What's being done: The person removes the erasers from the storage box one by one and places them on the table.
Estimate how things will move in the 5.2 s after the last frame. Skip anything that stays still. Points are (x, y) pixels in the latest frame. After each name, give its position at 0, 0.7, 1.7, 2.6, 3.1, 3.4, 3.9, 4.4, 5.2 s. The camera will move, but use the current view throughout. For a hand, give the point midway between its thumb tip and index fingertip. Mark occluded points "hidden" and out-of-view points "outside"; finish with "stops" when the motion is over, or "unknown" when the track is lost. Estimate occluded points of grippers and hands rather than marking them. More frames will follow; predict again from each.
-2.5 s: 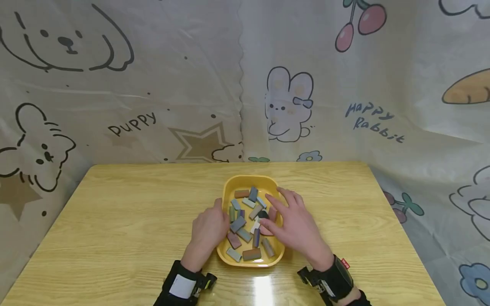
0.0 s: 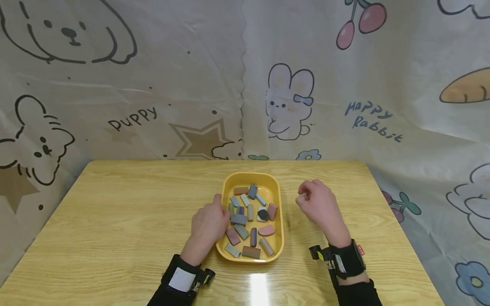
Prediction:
gray-purple eraser: (253, 237) (253, 237) (255, 228) (300, 206) stops
gray-blue eraser: (239, 219) (239, 219) (239, 219) (239, 219) (239, 219) (234, 213) (234, 217) (297, 180) (302, 191)
right hand: (294, 196) (286, 194) (250, 228) (288, 202) (239, 190) (228, 213) (230, 217) (288, 179) (271, 173)

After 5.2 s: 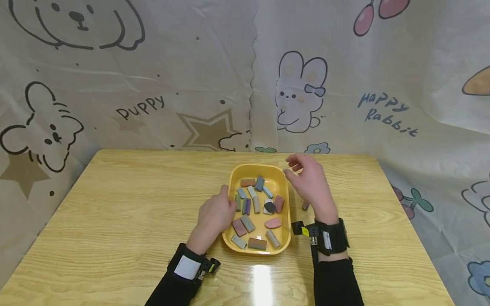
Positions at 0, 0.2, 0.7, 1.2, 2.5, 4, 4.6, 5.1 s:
beige eraser: (256, 205) (256, 205) (269, 191) (281, 176) hidden (298, 187) stops
purple eraser: (247, 207) (247, 207) (247, 207) (247, 207) (247, 207) (253, 196) (322, 179) (323, 184)
right hand: (279, 166) (258, 173) (249, 201) (273, 178) (261, 169) (244, 194) (312, 176) (315, 176)

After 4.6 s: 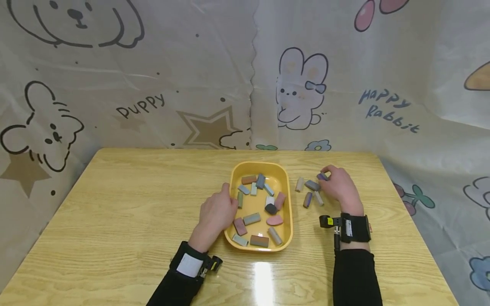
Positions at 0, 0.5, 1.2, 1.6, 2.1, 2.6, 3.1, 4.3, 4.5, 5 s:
purple eraser: (323, 177) (324, 181) (326, 187) stops
brown eraser: (249, 179) (249, 179) (249, 179) hidden hidden hidden (300, 174) (328, 209) stops
right hand: (313, 174) (316, 174) (240, 172) (235, 184) (237, 183) (242, 181) (297, 174) (268, 200) (261, 209) (263, 211)

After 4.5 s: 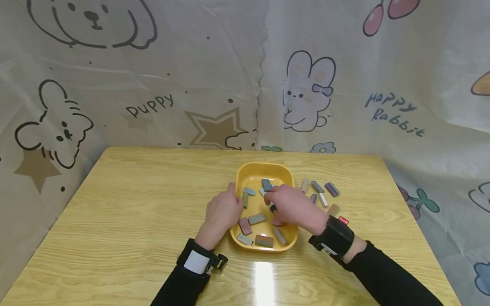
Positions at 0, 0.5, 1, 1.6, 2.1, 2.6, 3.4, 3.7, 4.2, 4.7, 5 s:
black rounded eraser: (273, 207) (274, 207) (316, 214) hidden hidden hidden (321, 226) stops
light blue eraser: (250, 191) (250, 191) (250, 191) (250, 191) (250, 191) (250, 191) (250, 191) (250, 191) (250, 191) (258, 179) (262, 172)
right hand: (267, 209) (269, 211) (306, 213) (299, 208) (268, 228) (271, 222) (338, 200) (318, 186) (250, 185) (243, 190) (257, 175)

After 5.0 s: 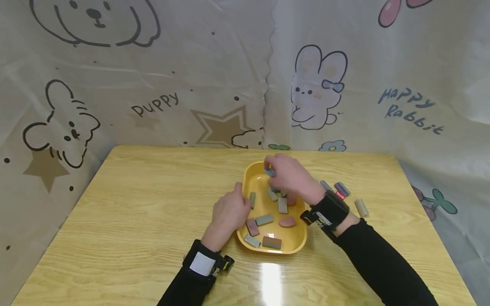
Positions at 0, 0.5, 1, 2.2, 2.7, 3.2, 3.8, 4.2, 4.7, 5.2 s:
light blue eraser: (269, 172) (348, 179) hidden (350, 184) stops
dark blue eraser: (274, 185) (274, 185) (274, 185) (271, 179) (312, 152) (325, 169) (330, 174) stops
olive green eraser: (253, 200) (253, 200) (253, 200) (253, 200) (253, 200) (253, 200) (253, 200) (254, 197) (263, 185) (314, 165)
right hand: (264, 175) (337, 177) (324, 167) (263, 182) (299, 156) (316, 170) (269, 165) (247, 194) (257, 185) (305, 162)

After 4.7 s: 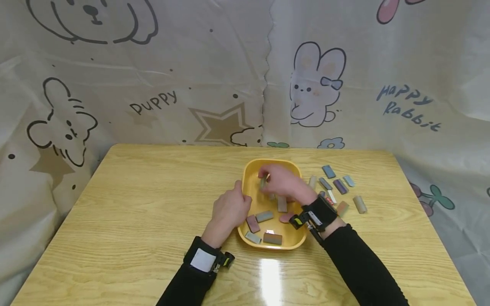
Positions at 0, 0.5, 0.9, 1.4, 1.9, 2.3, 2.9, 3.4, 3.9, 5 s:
olive green eraser: (263, 183) (313, 163) (314, 167) stops
gray-green eraser: (264, 216) (264, 216) (264, 216) (264, 216) (260, 218) (260, 218) (306, 197) (328, 212) hidden hidden
left hand: (239, 189) (239, 188) (239, 188) (239, 188) (239, 188) (239, 189) (239, 189) (239, 188) (239, 188) (274, 179)
right hand: (256, 182) (304, 160) (305, 165) (268, 180) (254, 215) (256, 217) (292, 197) (316, 209) (291, 184) (291, 182)

